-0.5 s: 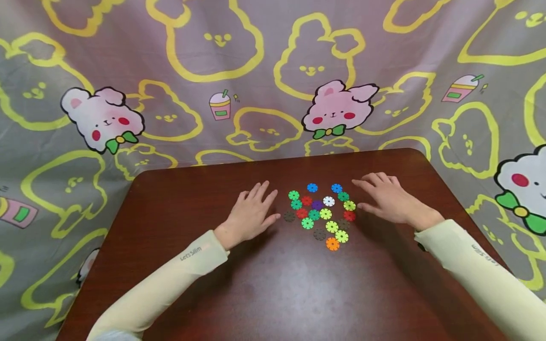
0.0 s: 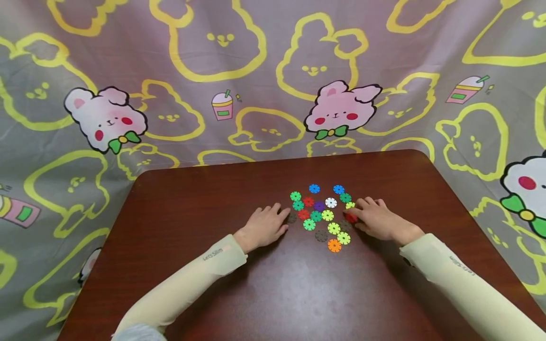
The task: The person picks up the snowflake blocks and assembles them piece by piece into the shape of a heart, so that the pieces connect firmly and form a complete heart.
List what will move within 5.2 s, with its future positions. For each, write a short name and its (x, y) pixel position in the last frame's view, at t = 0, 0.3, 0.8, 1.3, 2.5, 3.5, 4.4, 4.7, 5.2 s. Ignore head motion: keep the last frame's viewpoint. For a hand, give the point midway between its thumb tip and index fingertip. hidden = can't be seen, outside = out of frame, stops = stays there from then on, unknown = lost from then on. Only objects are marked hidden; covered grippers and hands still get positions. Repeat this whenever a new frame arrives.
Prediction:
brown snowflake block: (292, 217) (291, 218) (287, 223) (275, 229) (259, 212) (268, 189) (276, 190) stops
red snowflake block: (351, 217) (350, 219) (349, 221) (352, 223) (350, 218) (303, 184) (287, 187) stops
left hand: (289, 220) (291, 221) (285, 226) (274, 233) (261, 212) (268, 192) (272, 193) stops
right hand: (351, 221) (349, 223) (350, 225) (354, 226) (350, 217) (307, 183) (289, 184) stops

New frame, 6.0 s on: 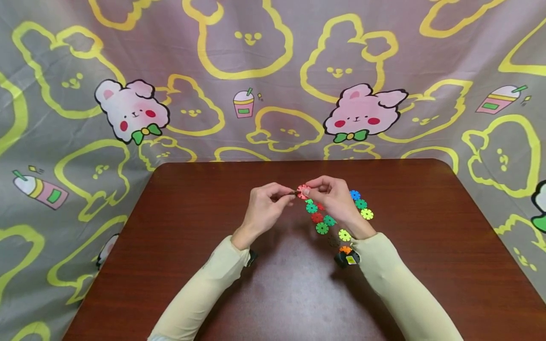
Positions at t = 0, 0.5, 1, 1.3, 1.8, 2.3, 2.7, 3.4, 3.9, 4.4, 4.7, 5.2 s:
red snowflake block: (303, 191) (300, 191) (298, 192) (298, 194) (298, 193) (297, 195) (295, 200) (296, 205) stops
yellow-green snowflake block: (341, 220) (341, 220) (341, 220) (341, 220) (340, 219) (341, 217) (333, 200) (316, 193) (311, 196) stops
right hand: (304, 190) (308, 188) (337, 212) (340, 219) (340, 219) (341, 216) (334, 200) (318, 194) (312, 195) stops

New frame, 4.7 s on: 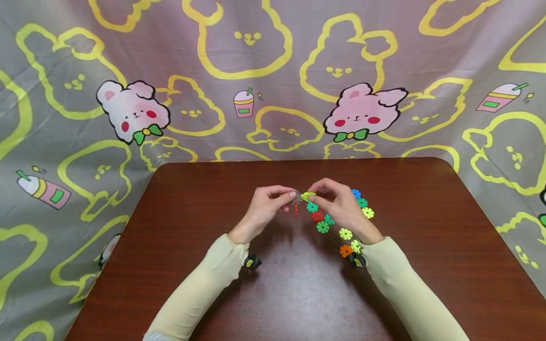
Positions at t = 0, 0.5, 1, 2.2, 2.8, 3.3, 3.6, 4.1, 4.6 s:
yellow-green snowflake block: (308, 196) (307, 196) (305, 197) (306, 197) (300, 195) (293, 196) (291, 196) (290, 197) (294, 194)
left hand: (295, 193) (295, 194) (295, 196) (301, 203) (300, 203) (298, 204) stops
right hand: (309, 197) (309, 197) (307, 199) (307, 196) (318, 190) (338, 196) (345, 202) (345, 207) (348, 210)

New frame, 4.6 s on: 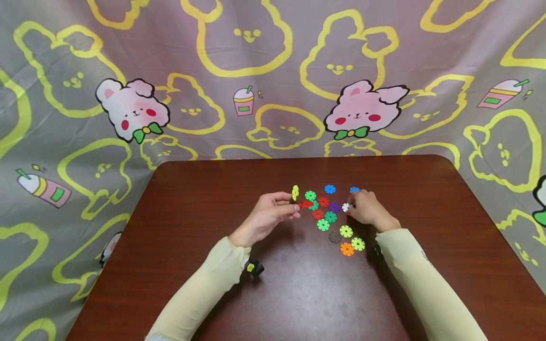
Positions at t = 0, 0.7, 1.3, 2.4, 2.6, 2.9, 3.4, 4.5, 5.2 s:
brown snowflake block: (296, 202) (295, 198) (292, 190) (292, 190) (293, 190) (293, 191) (292, 192) (294, 192) (293, 198)
red snowflake block: (306, 204) (305, 201) (300, 192) (302, 191) (303, 191) (303, 192) (303, 195) (304, 192) (306, 198)
yellow-green snowflake block: (295, 192) (295, 189) (290, 182) (290, 182) (291, 183) (291, 184) (290, 185) (291, 185) (289, 193)
white snowflake block: (346, 207) (346, 208) (334, 193) (318, 190) (317, 190) (315, 190) stops
right hand: (348, 208) (347, 208) (336, 194) (318, 189) (318, 189) stops

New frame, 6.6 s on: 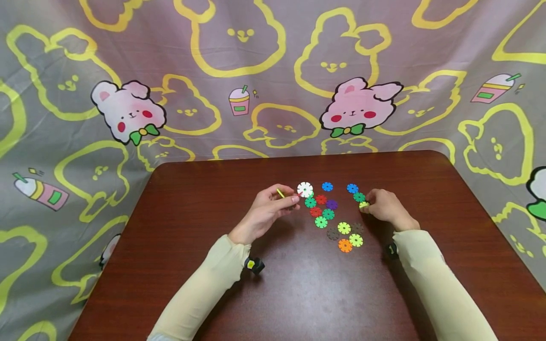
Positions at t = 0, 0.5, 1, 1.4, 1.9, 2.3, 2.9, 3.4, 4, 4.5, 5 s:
yellow-green snowflake block: (363, 206) (363, 206) (364, 206) (356, 202) (335, 191) (319, 192) (314, 192) stops
right hand: (365, 206) (364, 208) (366, 208) (358, 202) (336, 192) (320, 194) (314, 194) stops

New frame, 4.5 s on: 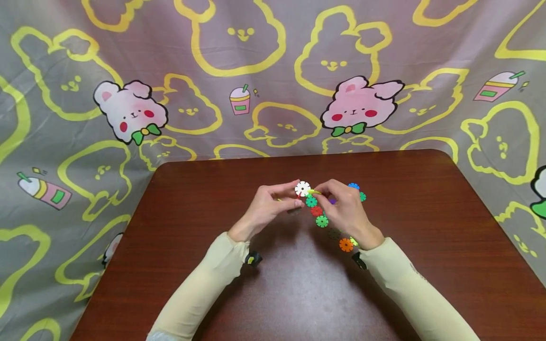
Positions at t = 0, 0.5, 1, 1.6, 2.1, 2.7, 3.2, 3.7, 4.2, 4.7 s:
right hand: (314, 196) (313, 197) (310, 197) (308, 198) (334, 176) (363, 189) (360, 197) (360, 198) (362, 201) (358, 197)

